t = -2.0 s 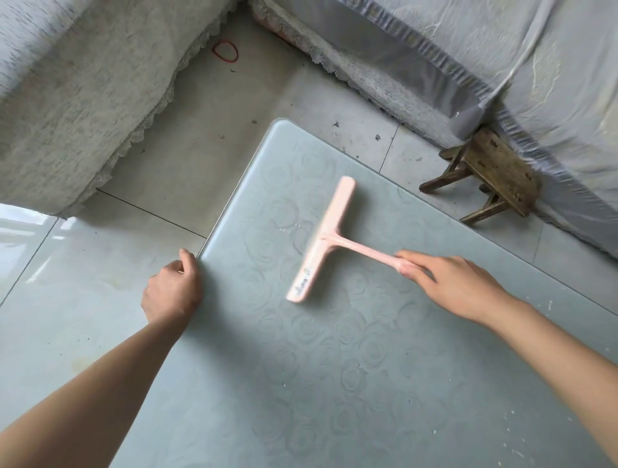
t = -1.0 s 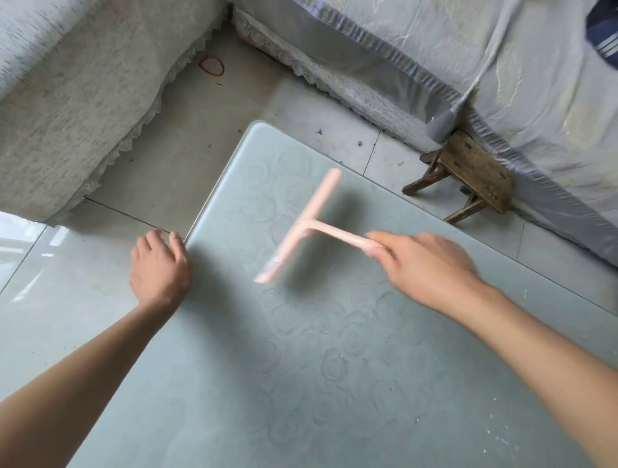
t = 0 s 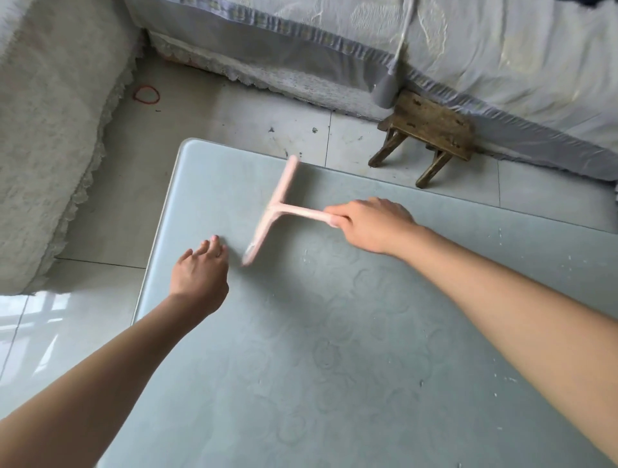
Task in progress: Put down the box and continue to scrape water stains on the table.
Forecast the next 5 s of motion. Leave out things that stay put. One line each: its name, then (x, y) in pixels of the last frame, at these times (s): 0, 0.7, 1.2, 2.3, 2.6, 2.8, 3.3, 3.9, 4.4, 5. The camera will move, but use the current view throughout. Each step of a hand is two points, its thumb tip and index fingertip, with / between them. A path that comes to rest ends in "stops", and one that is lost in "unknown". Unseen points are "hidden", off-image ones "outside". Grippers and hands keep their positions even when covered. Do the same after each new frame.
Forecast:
pink squeegee: (291, 209) (296, 300) (305, 329) (464, 368) (449, 311) (414, 262) (474, 262) (491, 271) (442, 229) (406, 218)
left hand: (212, 268)/(224, 237) (206, 271)/(221, 240) (238, 291)/(244, 245) (312, 313)/(326, 274) (323, 305)/(339, 267) (328, 285)/(349, 255) (347, 254)/(347, 218) (348, 239)/(354, 213) (337, 234)/(356, 214) (330, 238)/(354, 212)
right hand: (338, 214)/(333, 221) (335, 310)/(327, 296) (347, 340)/(332, 321) (513, 389)/(505, 383) (486, 337)/(484, 315) (456, 267)/(451, 267) (521, 270)/(517, 279) (521, 278)/(533, 294) (504, 242)/(490, 235) (459, 198)/(455, 202)

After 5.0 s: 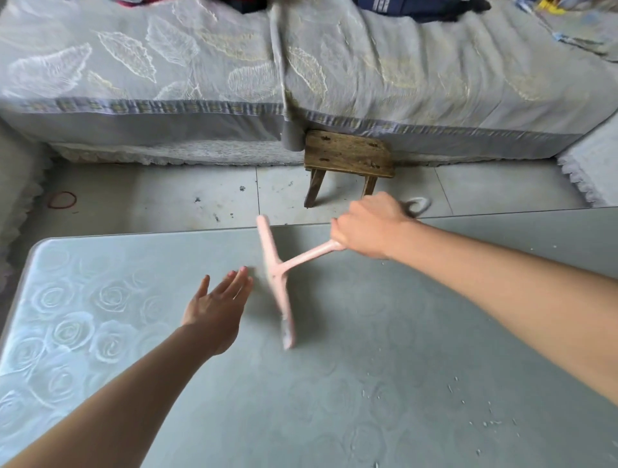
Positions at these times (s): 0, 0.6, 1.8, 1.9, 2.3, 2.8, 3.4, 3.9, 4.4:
pink squeegee: (294, 262) (378, 244) (483, 286) (494, 240) (496, 307) (486, 273) (483, 253) (500, 353) (502, 414)
left hand: (222, 306)/(250, 268) (236, 303)/(249, 270) (329, 316)/(340, 284) (330, 317)/(339, 285) (327, 318)/(337, 287) (331, 312)/(333, 284) (332, 314)/(333, 289) (327, 314)/(335, 285) (319, 334)/(337, 290)
right hand: (341, 225)/(343, 230) (450, 245)/(437, 242) (518, 336)/(501, 323) (515, 280)/(504, 276) (533, 339)/(517, 344) (514, 287)/(504, 290) (507, 281)/(492, 279) (535, 392)/(490, 363) outside/(488, 391)

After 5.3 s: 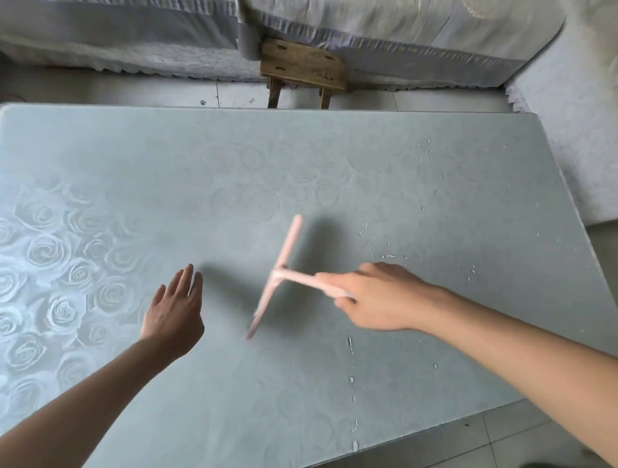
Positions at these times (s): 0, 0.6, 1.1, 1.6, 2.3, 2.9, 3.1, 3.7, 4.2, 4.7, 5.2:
pink squeegee: (295, 276) (317, 279) (311, 295) (118, 319) (113, 312) (213, 325) (289, 314) (196, 306) (357, 293) (320, 248) (426, 266)
left hand: (187, 305)/(196, 264) (177, 329)/(189, 287) (175, 325)/(194, 285) (106, 338)/(106, 306) (44, 384)/(58, 354) (133, 355)/(144, 332) (146, 356)/(153, 339) (166, 361)/(174, 345) (186, 332)/(189, 319) (219, 325)/(222, 308) (306, 336)/(300, 320)
right hand: (338, 294)/(323, 286) (364, 282)/(344, 277) (361, 303)/(334, 291) (169, 316)/(169, 306) (152, 303)/(137, 299) (258, 326)/(251, 314) (330, 316)/(324, 310) (247, 309)/(225, 299) (400, 307)/(373, 293) (363, 269)/(347, 257) (460, 292)/(451, 289)

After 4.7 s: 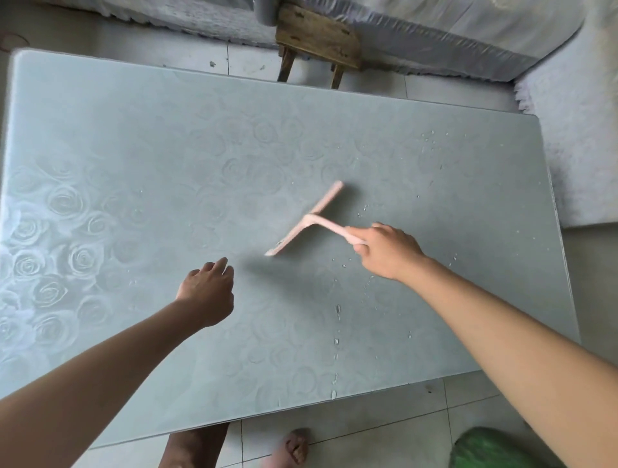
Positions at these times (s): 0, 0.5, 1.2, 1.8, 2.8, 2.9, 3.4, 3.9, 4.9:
pink squeegee: (324, 223) (416, 248) (496, 282) (481, 271) (474, 258) (456, 267) (462, 258) (436, 250) (434, 272)
left hand: (228, 282)/(229, 268) (304, 298)/(299, 285) (395, 326)/(386, 302) (389, 339)/(377, 308) (393, 337)/(379, 307) (395, 338)/(379, 308) (390, 343)/(379, 308) (377, 358)/(359, 328) (375, 360)/(359, 334)
right hand: (360, 245)/(347, 234) (441, 273)/(434, 270) (543, 307)/(530, 293) (525, 284)/(507, 271) (513, 247)/(491, 244) (491, 253)/(471, 251) (495, 240)/(475, 241) (470, 229)/(451, 229) (476, 250)/(453, 249)

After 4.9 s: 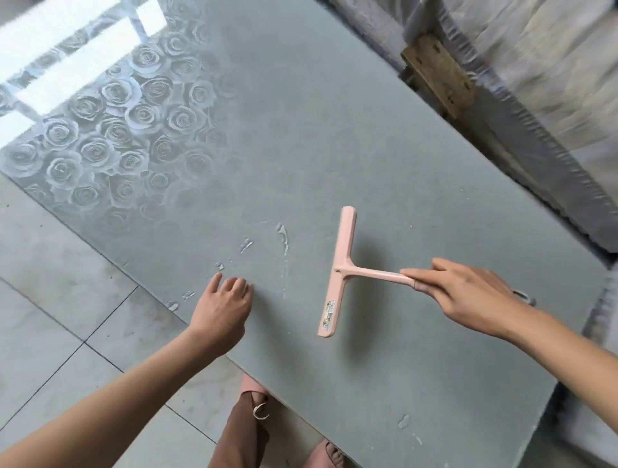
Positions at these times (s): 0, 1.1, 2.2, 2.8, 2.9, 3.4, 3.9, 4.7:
pink squeegee: (359, 271) outside outside outside (424, 461) (404, 407) (360, 372) (461, 413)
left hand: (237, 306)/(250, 279) (355, 416)/(382, 386) (318, 396)/(348, 362) (280, 375)/(306, 336) (271, 369)/(295, 329) (237, 346)/(255, 310) (221, 344)/(245, 316) (300, 358)/(317, 327)
right hand: (416, 280)/(396, 265) outside outside outside outside (441, 466)/(433, 432) (388, 415)/(385, 384) outside

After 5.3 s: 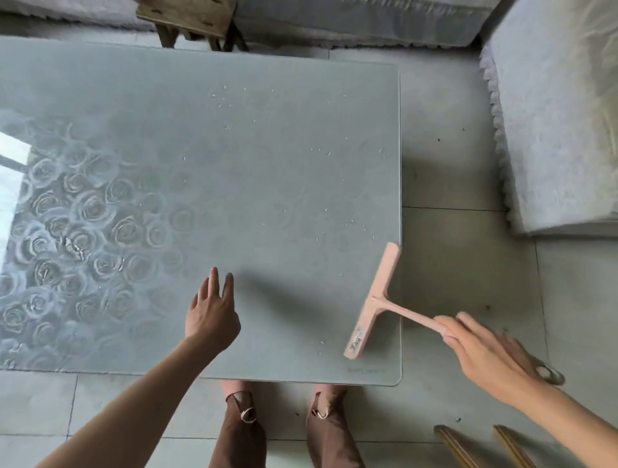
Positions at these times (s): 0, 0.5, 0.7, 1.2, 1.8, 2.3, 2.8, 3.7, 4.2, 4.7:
pink squeegee: (392, 307) (343, 241) (387, 249) (343, 226) (273, 223) (219, 243) (230, 240) (112, 281) (142, 286) (165, 251)
left hand: (229, 307)/(228, 269) (225, 283)/(222, 250) (224, 284)/(225, 254) (219, 290)/(227, 255) (192, 286)/(201, 257) (158, 319)/(150, 290) (123, 344)/(130, 309) (70, 385)/(70, 366) (54, 390)/(56, 368) (39, 373)/(45, 349)
right hand: (446, 335)/(435, 322) (392, 264)/(378, 249) (438, 263)/(421, 249) (391, 230)/(374, 219) (317, 226)/(307, 223) (257, 244)/(251, 240) (268, 240)/(255, 232) (148, 284)/(140, 271) (174, 292)/(168, 275) (190, 244)/(186, 238)

